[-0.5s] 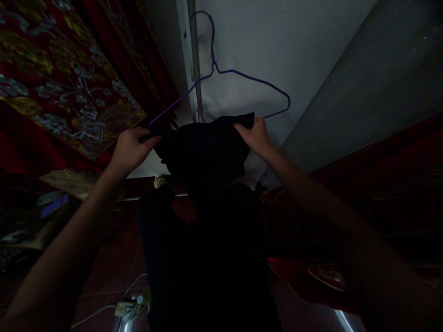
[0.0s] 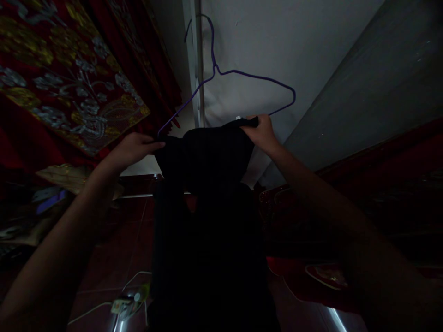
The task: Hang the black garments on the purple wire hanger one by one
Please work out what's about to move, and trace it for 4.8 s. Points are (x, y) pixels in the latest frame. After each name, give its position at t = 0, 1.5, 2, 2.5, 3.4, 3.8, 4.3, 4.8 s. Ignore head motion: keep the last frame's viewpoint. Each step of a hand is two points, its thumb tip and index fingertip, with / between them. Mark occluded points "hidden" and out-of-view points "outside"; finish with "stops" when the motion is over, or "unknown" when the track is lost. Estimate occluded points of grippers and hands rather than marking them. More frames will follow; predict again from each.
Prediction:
black short-sleeved garment: (209, 175) (214, 163) (210, 162) (221, 178) (193, 184) (206, 168) (211, 175) (207, 172)
purple wire hanger: (220, 92) (199, 85) (207, 78) (190, 107) (162, 114) (186, 73) (192, 94) (192, 94)
left hand: (166, 145)/(157, 153) (180, 81)/(176, 80) (153, 98)/(152, 98) (170, 85)/(183, 90) (137, 81)/(130, 67) (189, 155)/(195, 140) (201, 179)/(200, 180) (207, 190)/(192, 171)

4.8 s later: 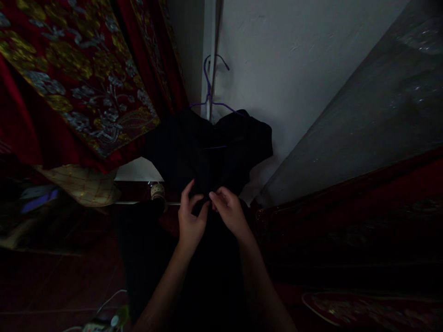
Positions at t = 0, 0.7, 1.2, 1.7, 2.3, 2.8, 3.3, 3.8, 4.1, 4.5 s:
black short-sleeved garment: (210, 184) (207, 181) (209, 184) (204, 183) (193, 183) (197, 200) (203, 221) (209, 202) (203, 191) (202, 196)
left hand: (209, 202)/(195, 182) (208, 199)/(207, 199) (207, 174)/(203, 160) (206, 132)/(206, 135) (116, 139)/(122, 144) (166, 172)/(171, 175) (200, 183)/(203, 177) (188, 203)/(189, 205) (187, 188)/(180, 194) (166, 178)/(163, 182)
right hand: (209, 193)/(214, 202) (220, 158)/(219, 165) (216, 133)/(214, 141) (211, 136)/(212, 146) (201, 177)/(201, 183) (210, 189)/(210, 192) (197, 200)/(195, 195) (224, 155)/(224, 148) (217, 137)/(215, 139) (231, 146)/(239, 155)

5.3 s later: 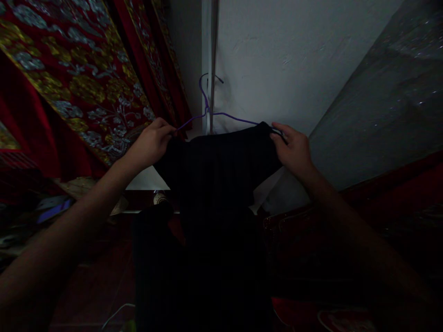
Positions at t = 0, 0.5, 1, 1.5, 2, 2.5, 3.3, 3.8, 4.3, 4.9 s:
black short-sleeved garment: (215, 189) (213, 192) (210, 189) (209, 189) (164, 218) (202, 193) (206, 193) (208, 192) (208, 196) (211, 192)
purple wire hanger: (210, 125) (205, 123) (204, 121) (164, 127) (168, 153) (229, 126) (217, 125) stops
left hand: (171, 137)/(177, 137) (171, 124)/(177, 118) (159, 133)/(164, 133) (171, 126)/(171, 129) (184, 117)/(211, 146) (167, 164)/(185, 170) (192, 204)/(189, 198) (201, 213)/(202, 209) (199, 212)/(197, 207) (217, 211)/(218, 205)

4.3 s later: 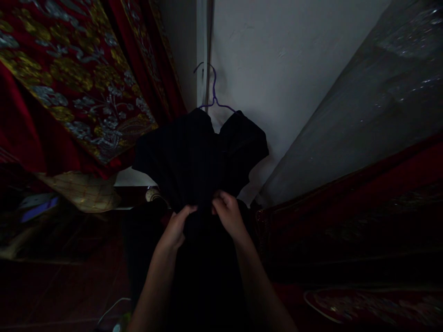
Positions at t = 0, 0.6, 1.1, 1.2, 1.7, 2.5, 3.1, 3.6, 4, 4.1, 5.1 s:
black short-sleeved garment: (204, 189) (207, 185) (208, 184) (208, 183) (208, 187) (193, 187) (199, 224) (213, 220) (216, 216) (217, 216) (210, 192)
purple wire hanger: (216, 114) (216, 114) (216, 114) (216, 114) (216, 114) (216, 114) (216, 114) (216, 114) (216, 114) (216, 114) (223, 121)
left hand: (195, 205)/(193, 200) (213, 204)/(213, 198) (218, 205)/(219, 206) (217, 206)/(218, 207) (208, 133)/(213, 123) (127, 158)/(131, 160) (191, 181)/(192, 181) (203, 193)/(207, 195) (206, 196)/(207, 178) (206, 196)/(208, 187) unknown
right hand: (213, 199)/(213, 202) (214, 197)/(212, 203) (220, 159)/(218, 168) (219, 130)/(219, 141) (215, 122)/(215, 137) (205, 176)/(206, 185) (200, 204)/(203, 192) (213, 185)/(218, 191) (213, 180)/(221, 182) (213, 173)/(222, 177) (239, 147)/(250, 157)

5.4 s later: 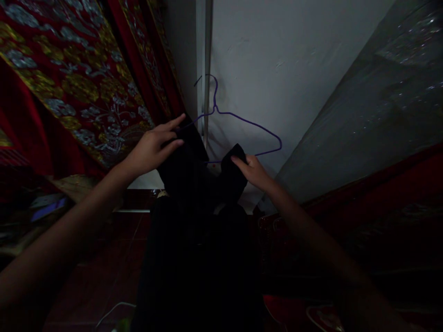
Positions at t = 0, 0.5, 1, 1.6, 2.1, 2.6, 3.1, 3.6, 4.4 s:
black short-sleeved garment: (201, 198) (211, 189) (204, 186) (206, 186) (216, 206) (179, 218) (199, 180) (203, 191) (204, 192)
purple wire hanger: (218, 130) (210, 127) (202, 122) (203, 119) (187, 137) (163, 173) (186, 99) (196, 124) (196, 124)
left hand: (181, 144)/(179, 146) (173, 127)/(178, 125) (196, 132)/(197, 134) (191, 146)/(186, 132) (183, 133)/(192, 140) (167, 174)/(169, 178) (178, 165)/(182, 152) (195, 183)/(196, 180) (204, 207)/(208, 202)
right hand: (230, 158)/(236, 169) (269, 139)/(268, 147) (207, 131)/(200, 142) (218, 155)/(219, 157) (230, 188)/(224, 177) (219, 173)/(219, 172) (254, 100)/(245, 112) (264, 132)/(253, 138) (202, 208)/(206, 201)

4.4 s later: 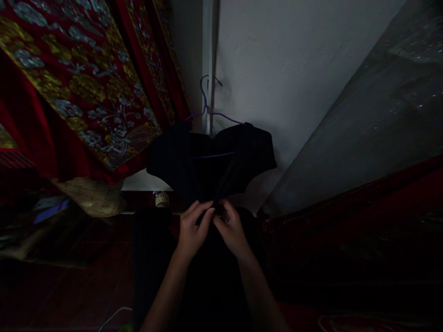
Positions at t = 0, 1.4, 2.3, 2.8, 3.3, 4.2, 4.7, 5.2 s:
black short-sleeved garment: (211, 194) (214, 188) (206, 189) (206, 189) (207, 184) (204, 193) (207, 188) (207, 189)
left hand: (212, 209)/(216, 204) (196, 131)/(198, 133) (201, 139)/(202, 140) (206, 140)/(206, 145) (213, 142)/(213, 147) (215, 148)/(212, 155) (212, 148)/(209, 154) (219, 159)/(217, 163)
right hand: (210, 211)/(213, 204) (215, 214)/(218, 221) (208, 139)/(211, 145) (210, 139)/(211, 146) (215, 140)/(215, 145) (215, 146)/(214, 148) (213, 145)/(215, 148) (226, 123)/(228, 129)

